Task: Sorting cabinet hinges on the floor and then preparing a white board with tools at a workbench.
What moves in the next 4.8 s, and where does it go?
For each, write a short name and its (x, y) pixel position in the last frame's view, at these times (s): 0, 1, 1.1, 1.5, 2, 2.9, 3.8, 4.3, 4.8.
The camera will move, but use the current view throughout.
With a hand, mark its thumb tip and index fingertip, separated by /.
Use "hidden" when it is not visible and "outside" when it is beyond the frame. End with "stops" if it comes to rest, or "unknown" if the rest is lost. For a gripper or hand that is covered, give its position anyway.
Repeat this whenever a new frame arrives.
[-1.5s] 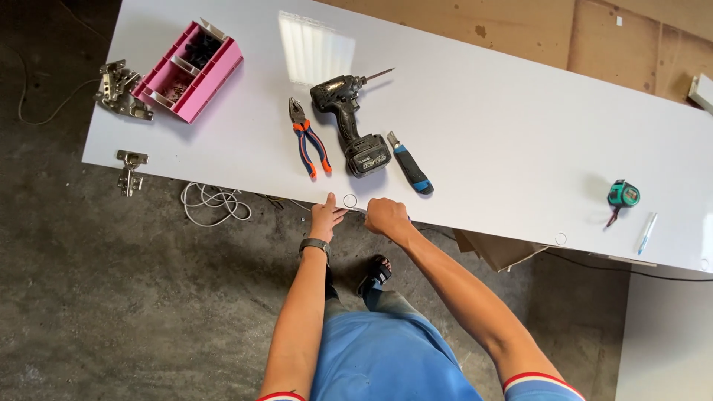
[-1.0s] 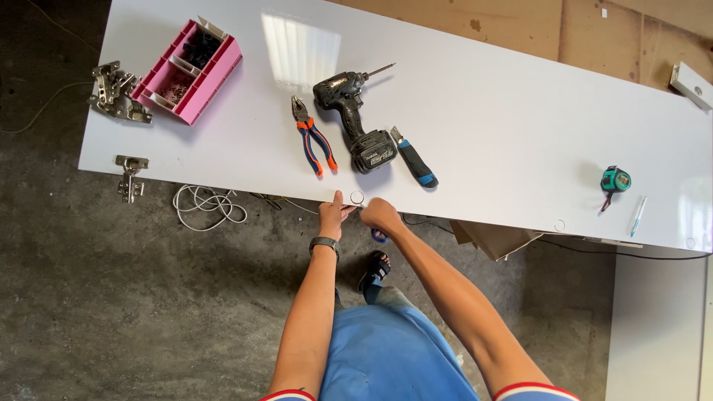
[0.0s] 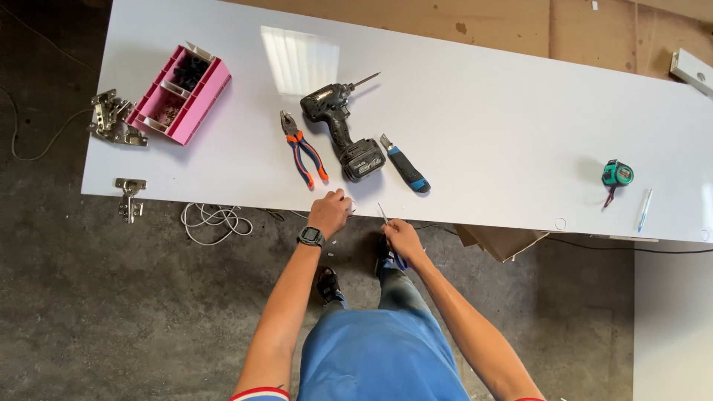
blue-handled scissors: (389, 232) (447, 166) stops
orange and blue pliers: (300, 146) (300, 146) (300, 146) (300, 146) (300, 146) (300, 146) (370, 195) (364, 199) (360, 197)
left hand: (346, 209)/(346, 205) (356, 209)/(357, 205) (355, 209)/(356, 204) (350, 211)/(352, 207) (350, 212)/(353, 208) (349, 225)/(346, 208) (332, 203)/(339, 209) stops
right hand: (386, 227)/(385, 231) (445, 173)/(449, 166) (445, 173)/(449, 167) (446, 173)/(449, 167) (446, 173)/(449, 167) (326, 174)/(324, 158) (393, 217)/(385, 206) (381, 219)/(385, 205) (364, 214)/(367, 196)

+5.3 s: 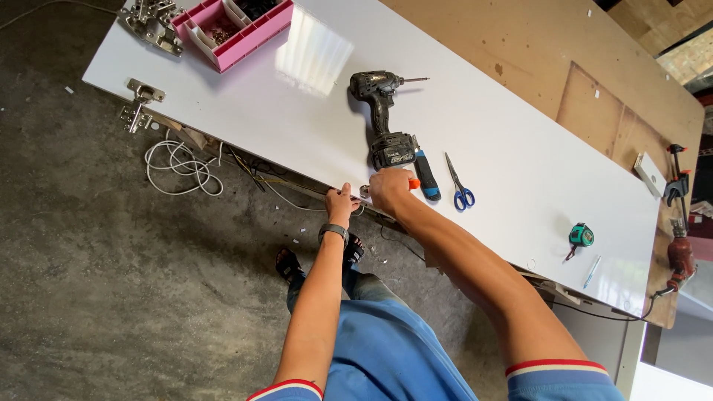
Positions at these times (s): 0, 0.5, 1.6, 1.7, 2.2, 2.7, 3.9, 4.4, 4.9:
orange and blue pliers: (390, 187) (387, 186) (396, 229) (405, 217) (398, 232) (422, 222) (358, 173) (361, 187) (348, 197)
left hand: (348, 183)/(349, 189) (347, 183)/(347, 190) (347, 183)/(348, 189) (346, 184)/(348, 190) (363, 192)/(362, 191) (360, 191)/(358, 193) (331, 186)/(330, 192) (330, 183)/(326, 195) (361, 194)/(361, 188)
right hand: (385, 194)/(392, 187) (404, 204)/(396, 191) (417, 237)/(411, 235) (415, 230)/(413, 227) (417, 248)/(410, 242) (437, 246)/(431, 236) (371, 186)/(372, 181) (379, 191)/(381, 181) (363, 213)/(363, 210)

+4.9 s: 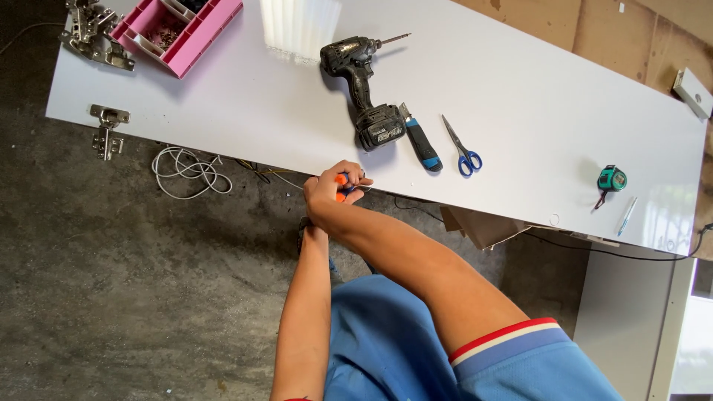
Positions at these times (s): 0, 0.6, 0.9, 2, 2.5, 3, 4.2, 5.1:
orange and blue pliers: (344, 186) (400, 212) (396, 173) (386, 172) (404, 220) (385, 166) (431, 173) (431, 174)
left hand: (353, 185)/(352, 178) (329, 173)/(335, 179) (330, 173)/(335, 179) (330, 172)/(335, 179) (329, 172)/(336, 178) (329, 172)/(333, 179) (355, 177)/(354, 179) (353, 187)/(353, 185)
right hand: (363, 200)/(362, 196) (428, 225)/(421, 222) (411, 186)/(418, 182) (395, 185)/(394, 174) (429, 235)/(425, 233) (397, 178)/(394, 163) (439, 200)/(437, 192) (448, 204)/(442, 191)

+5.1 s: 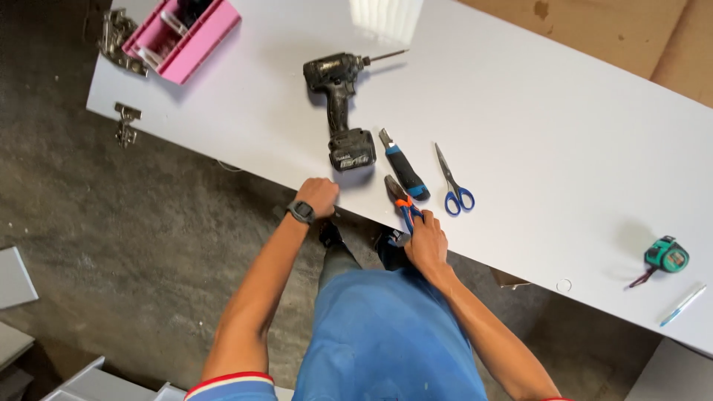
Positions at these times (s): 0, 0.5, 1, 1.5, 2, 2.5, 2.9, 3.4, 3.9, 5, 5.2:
orange and blue pliers: (407, 206) (353, 201) (336, 188) (331, 188) (347, 200) (346, 205) (340, 207) (339, 213) (340, 216) (335, 191) (336, 200)
left hand: (325, 203)/(326, 201) (302, 182)/(308, 192) (307, 183)/(315, 190) stops
right hand: (416, 242)/(415, 227) (370, 218)/(372, 206) (354, 202)/(357, 193) (352, 198)/(356, 192) (366, 209)/(369, 206) (368, 227)/(372, 220) (350, 225)/(362, 215) (347, 228)/(354, 221) (356, 230)/(356, 235) (340, 208)/(346, 194) (342, 208)/(349, 199)

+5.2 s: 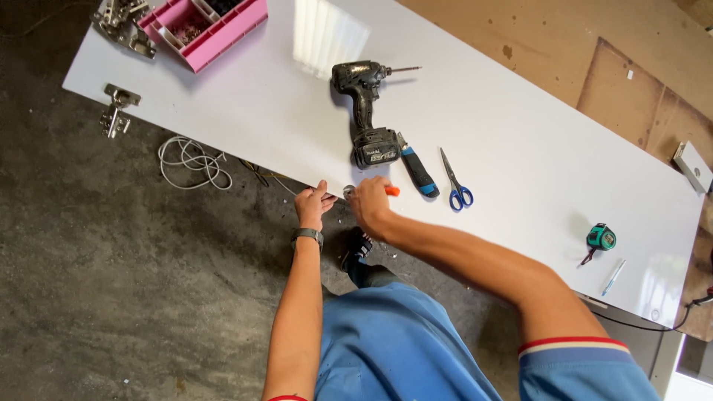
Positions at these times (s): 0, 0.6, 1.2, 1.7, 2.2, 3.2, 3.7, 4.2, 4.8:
orange and blue pliers: (371, 192) (472, 199) (506, 157) (505, 157) (505, 157) (504, 160) (500, 143) (416, 134) (330, 93)
small black plastic piece: hidden hidden hidden hidden hidden (257, 131) (353, 149) (367, 155) (256, 69)
left hand: (324, 180)/(328, 187) (336, 192)/(331, 196) (352, 197)/(351, 195) (340, 192)/(337, 193) (222, 16)/(217, 9) (246, 124)/(246, 114) (347, 147)/(351, 140) (359, 150)/(368, 157) (244, 70)/(253, 72)
right hand: (368, 202)/(374, 193) (452, 211)/(463, 218) (483, 175)/(498, 169) (478, 180)/(494, 170) (418, 192)/(438, 175) (483, 180)/(502, 182) (475, 165)/(470, 159) (407, 201)/(392, 160) (350, 163)/(330, 132)

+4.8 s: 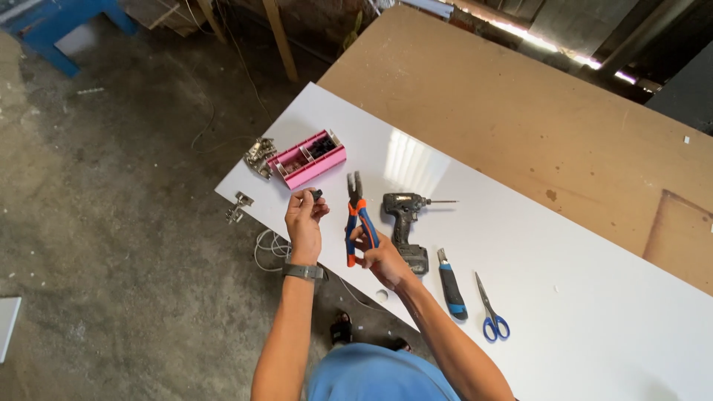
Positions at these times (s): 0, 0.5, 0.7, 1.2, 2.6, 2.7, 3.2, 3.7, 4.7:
small black plastic piece: (316, 195) (340, 186) (347, 186) (337, 192) (321, 193) (318, 192) (329, 193) (337, 189) (343, 189)
left hand: (309, 195)/(315, 196) (333, 188)/(333, 184) (343, 189)/(341, 185) (333, 190)/(336, 186) (319, 192)/(322, 192) (313, 192)/(317, 192) (324, 188)/(327, 189) (330, 185)/(335, 187) (335, 180)/(337, 184)
right hand: (368, 266)/(357, 241) (353, 272)/(341, 225) (352, 267)/(355, 217) (349, 268)/(361, 208) (351, 259)/(346, 226) (351, 264)/(342, 230) (352, 261)/(344, 241) (375, 250)/(371, 206) (362, 243)/(365, 207)

